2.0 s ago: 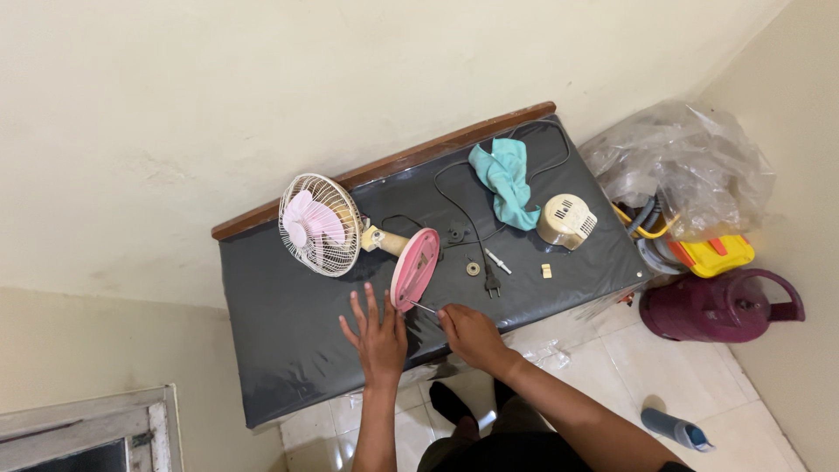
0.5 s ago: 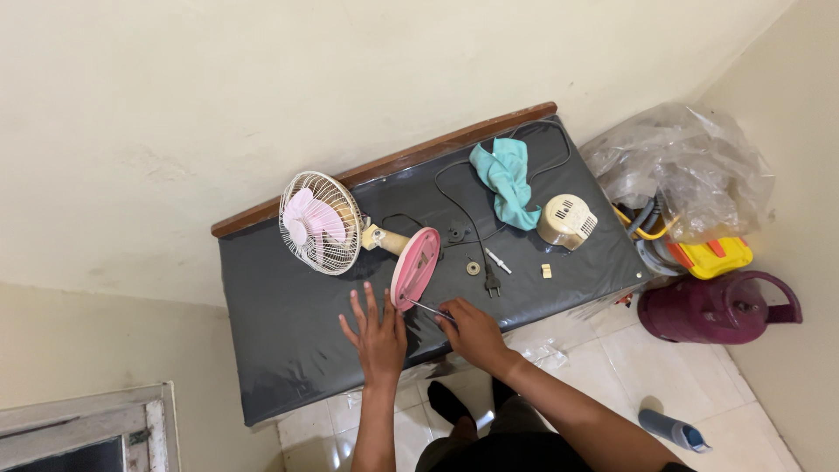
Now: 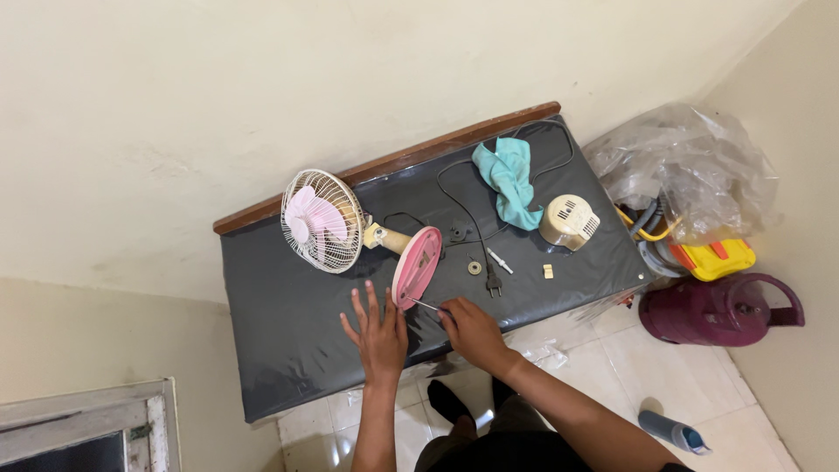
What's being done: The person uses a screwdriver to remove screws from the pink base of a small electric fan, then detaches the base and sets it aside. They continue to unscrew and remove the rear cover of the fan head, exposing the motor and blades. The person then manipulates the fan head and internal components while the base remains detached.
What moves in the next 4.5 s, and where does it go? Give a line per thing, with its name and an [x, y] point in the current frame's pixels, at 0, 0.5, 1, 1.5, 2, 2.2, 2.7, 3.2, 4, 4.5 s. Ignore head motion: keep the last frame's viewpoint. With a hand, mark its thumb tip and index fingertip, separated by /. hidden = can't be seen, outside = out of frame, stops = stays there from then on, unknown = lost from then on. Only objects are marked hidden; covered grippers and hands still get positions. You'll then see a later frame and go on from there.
blue-handled screwdriver: [438, 309] [438, 310] [439, 310] [438, 309] [438, 308] [438, 308] [443, 307] [449, 304] [488, 282] [523, 269]
left hand: [399, 310]/[389, 289] [399, 311]/[389, 289] [399, 311]/[389, 289] [399, 311]/[389, 289] [400, 311]/[387, 289] [404, 318]/[389, 295] [409, 332]/[395, 308] [422, 333]/[406, 306] [476, 323]/[464, 292] [501, 322]/[488, 288]
right hand: [441, 314]/[443, 308] [440, 315]/[441, 312] [438, 317]/[440, 305] [440, 317]/[440, 305] [444, 314]/[439, 303] [444, 316]/[439, 304] [446, 316]/[441, 303] [454, 314]/[449, 301] [498, 292]/[496, 280] [533, 284]/[529, 268]

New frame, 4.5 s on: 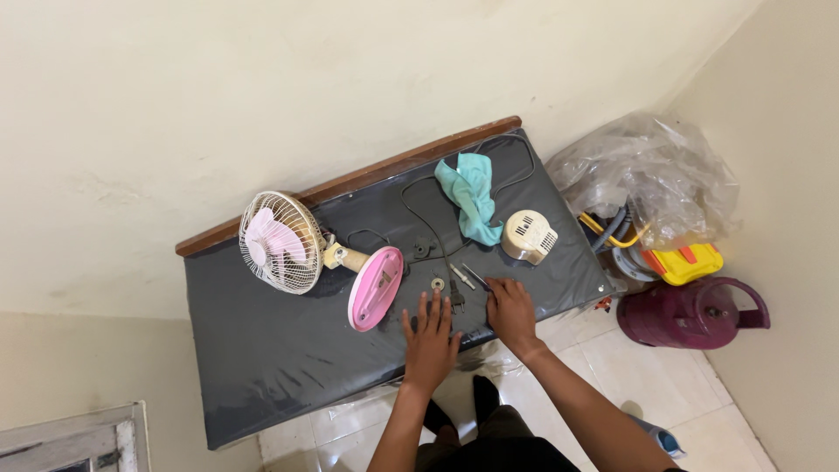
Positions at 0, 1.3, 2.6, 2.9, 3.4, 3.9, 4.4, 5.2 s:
left hand: [460, 334]/[446, 300] [412, 344]/[394, 315] [368, 365]/[347, 339] [368, 364]/[348, 339] [364, 364]/[341, 338] [359, 362]/[338, 336] stops
right hand: [491, 295]/[486, 279] [419, 307]/[417, 294] [355, 311]/[360, 307] [363, 306]/[364, 307] [364, 307]/[364, 309] [362, 305]/[360, 315] stops

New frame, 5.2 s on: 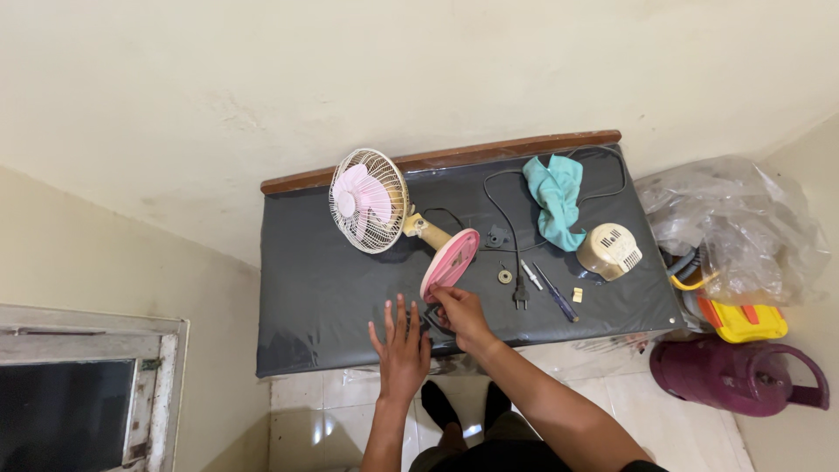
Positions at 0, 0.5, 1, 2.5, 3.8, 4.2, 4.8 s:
blue-handled screwdriver: [557, 295] [557, 295] [557, 295] [557, 295] [565, 303] [563, 296] [518, 275]
left hand: [424, 336]/[413, 304] [425, 336]/[414, 304] [431, 336]/[421, 304] [496, 342]/[494, 305] [541, 346]/[548, 310] [529, 340]/[533, 302] [487, 319]/[484, 285]
right hand: [434, 288]/[429, 295] [435, 290]/[435, 287] [443, 289]/[443, 285] [512, 298]/[513, 288] [568, 312]/[577, 302] [568, 303]/[575, 296] [526, 282]/[529, 273]

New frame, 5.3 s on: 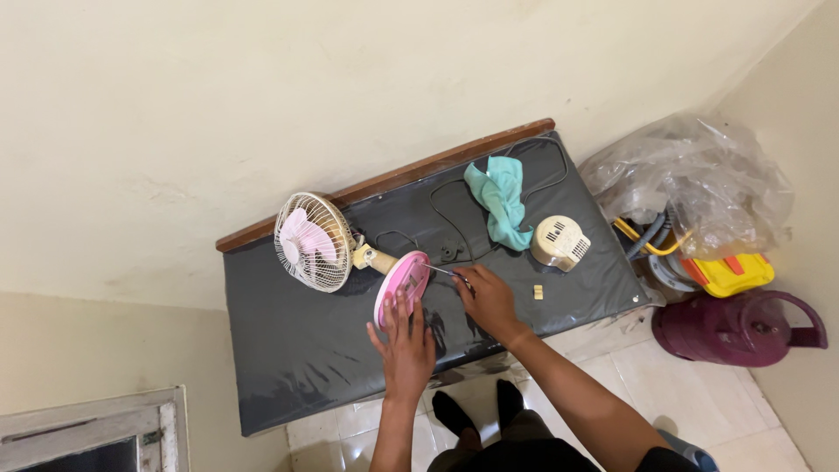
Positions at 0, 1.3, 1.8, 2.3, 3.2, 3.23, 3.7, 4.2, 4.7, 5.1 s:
left hand: [428, 332]/[415, 299] [423, 331]/[411, 298] [422, 330]/[409, 298] [418, 327]/[400, 296] stops

